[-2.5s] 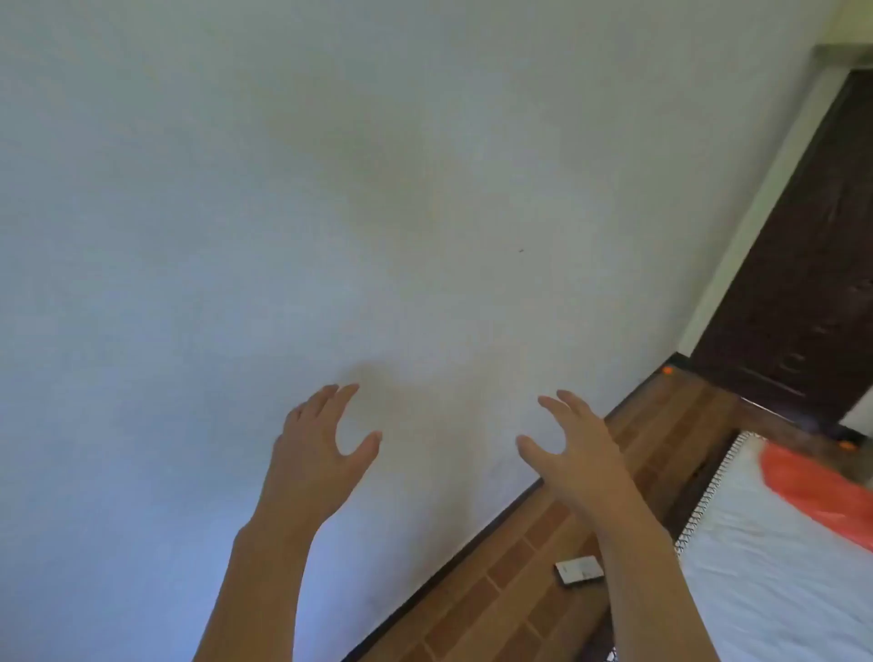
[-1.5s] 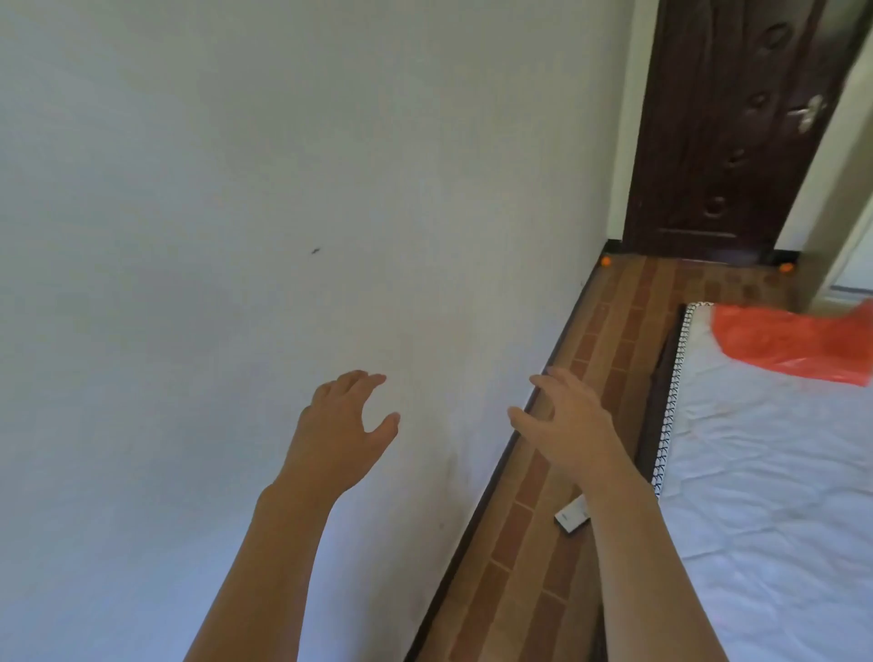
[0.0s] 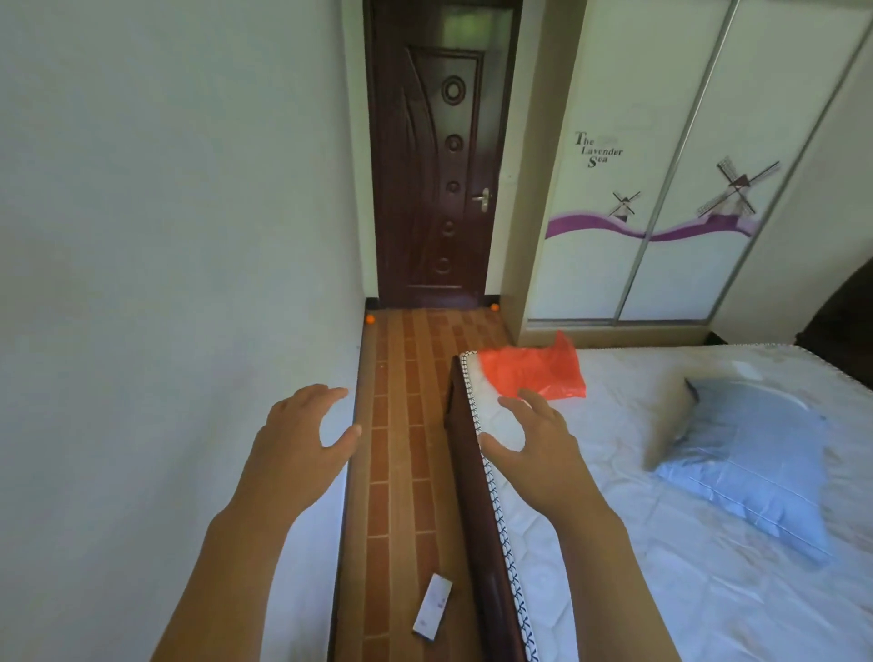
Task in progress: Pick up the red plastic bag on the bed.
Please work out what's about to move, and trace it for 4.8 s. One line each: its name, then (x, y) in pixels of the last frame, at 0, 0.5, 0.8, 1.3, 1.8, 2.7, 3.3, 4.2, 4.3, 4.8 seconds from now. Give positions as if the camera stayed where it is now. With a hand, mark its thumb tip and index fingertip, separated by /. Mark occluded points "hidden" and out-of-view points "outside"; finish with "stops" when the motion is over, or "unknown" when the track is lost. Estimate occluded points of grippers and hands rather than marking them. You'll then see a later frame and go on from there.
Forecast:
left hand: (358, 424)/(344, 388) (379, 329)/(363, 311) (402, 304)/(390, 290) (433, 267)/(426, 256) (435, 233)/(434, 225) (429, 208)/(428, 202) (432, 191)/(429, 187) (454, 172)/(456, 169) (458, 173)/(460, 170) (463, 175)/(466, 173)
right hand: (483, 432)/(497, 396) (478, 329)/(486, 305) (489, 310)/(497, 291) (505, 285)/(511, 272) (485, 241)/(495, 227) (475, 222)/(486, 217) (467, 199)/(472, 198) (481, 185)/(492, 183) stops

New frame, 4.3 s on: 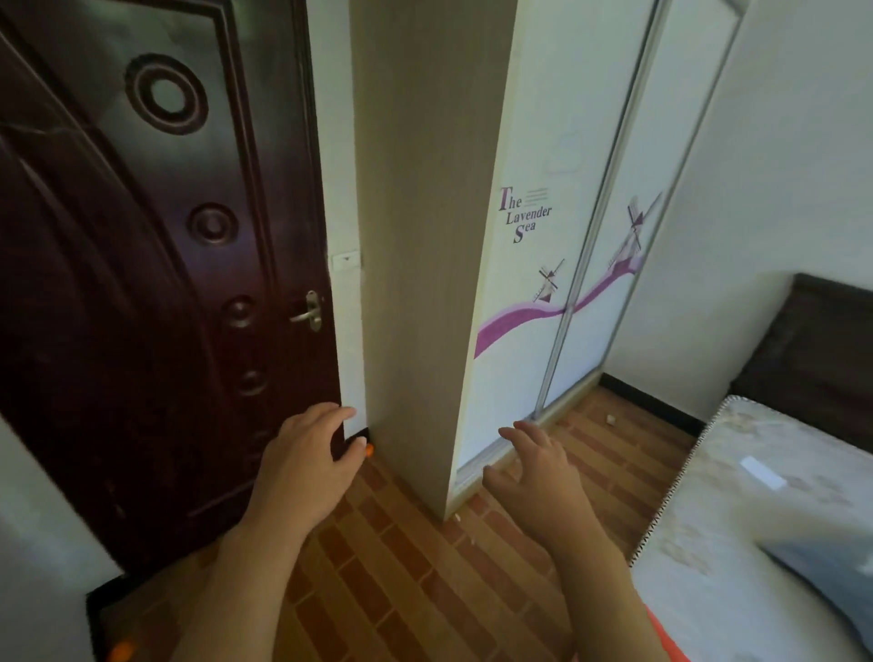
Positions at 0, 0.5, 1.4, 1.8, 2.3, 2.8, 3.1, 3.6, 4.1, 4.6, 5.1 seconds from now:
left hand: (361, 433)/(353, 404) (358, 402)/(356, 379) (421, 306)/(420, 292) (543, 295)/(547, 284) (683, 318)/(697, 310) (742, 358)/(764, 355) (756, 395)/(783, 393) (751, 413)/(773, 410) (751, 566)/(777, 572) (643, 610)/(679, 611) (597, 596)/(621, 602)
right hand: (481, 461)/(496, 422) (465, 432)/(485, 398) (507, 332)/(522, 320) (614, 337)/(630, 328) (748, 381)/(789, 383) (776, 428)/(832, 444) (776, 459)/(837, 484) (816, 482)/(866, 500) outside outside outside

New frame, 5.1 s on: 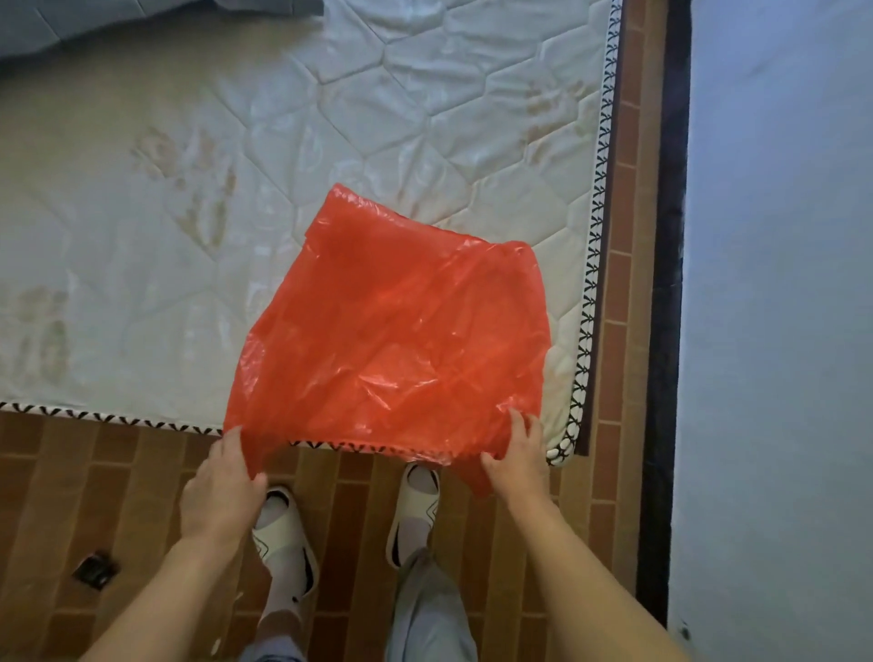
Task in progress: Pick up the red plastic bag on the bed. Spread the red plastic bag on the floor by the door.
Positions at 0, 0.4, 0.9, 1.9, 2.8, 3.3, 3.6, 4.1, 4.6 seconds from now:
red plastic bag: (396, 338) (409, 343) (446, 366) (716, 610) hidden hidden hidden hidden hidden
left hand: (265, 474)/(242, 431) (287, 450)/(279, 452) (324, 479)/(320, 476) (441, 515)/(441, 480) (353, 627)/(386, 590) unknown
right hand: (484, 456)/(511, 410) (508, 433)/(507, 430) (487, 462)/(530, 450) (512, 479)/(519, 448) outside/(425, 659) unknown

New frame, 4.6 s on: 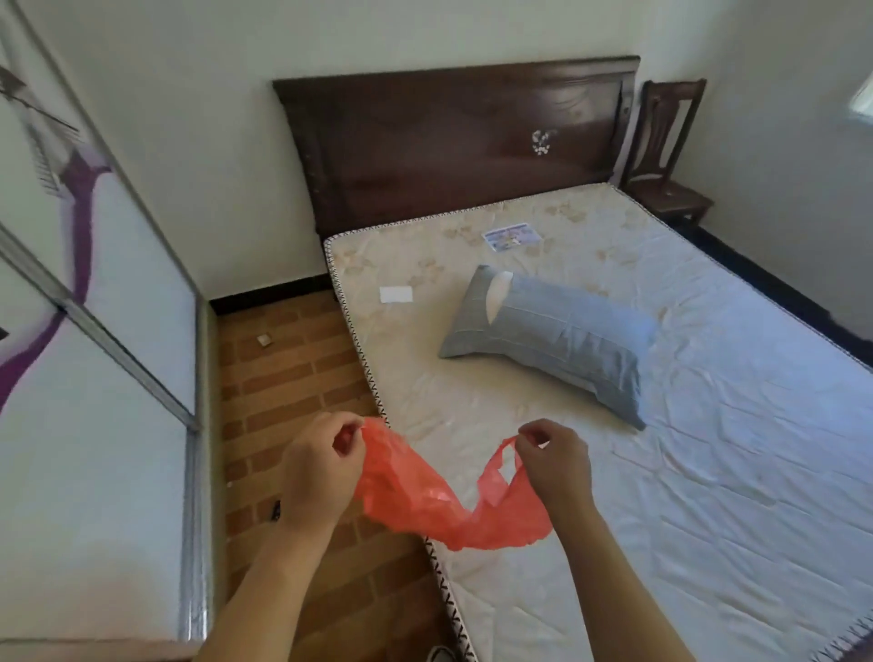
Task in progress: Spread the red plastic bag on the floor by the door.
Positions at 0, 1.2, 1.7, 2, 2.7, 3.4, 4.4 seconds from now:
red plastic bag: (450, 508) outside outside outside hidden hidden outside
right hand: (523, 441)/(514, 436) outside outside outside unknown

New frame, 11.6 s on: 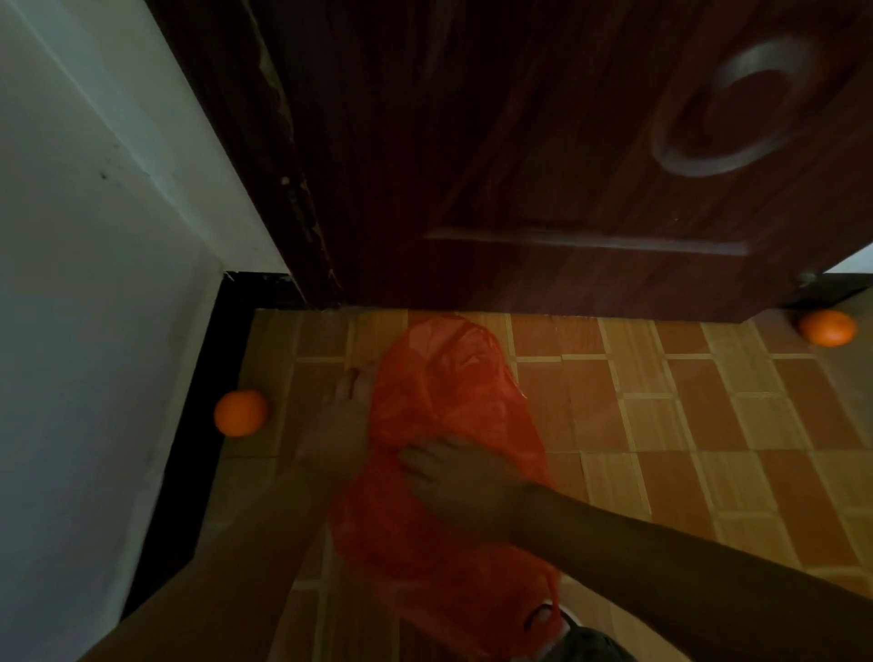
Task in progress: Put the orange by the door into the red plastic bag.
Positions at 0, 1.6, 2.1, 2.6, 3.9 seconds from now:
red plastic bag: (443, 485) (373, 496) stops
orange: (241, 412) (241, 412) (246, 397) (251, 382) (377, 490)
left hand: (392, 419)/(376, 362) (304, 504)/(318, 458) unknown
right hand: (432, 502)/(413, 475) (281, 422)/(272, 365) unknown

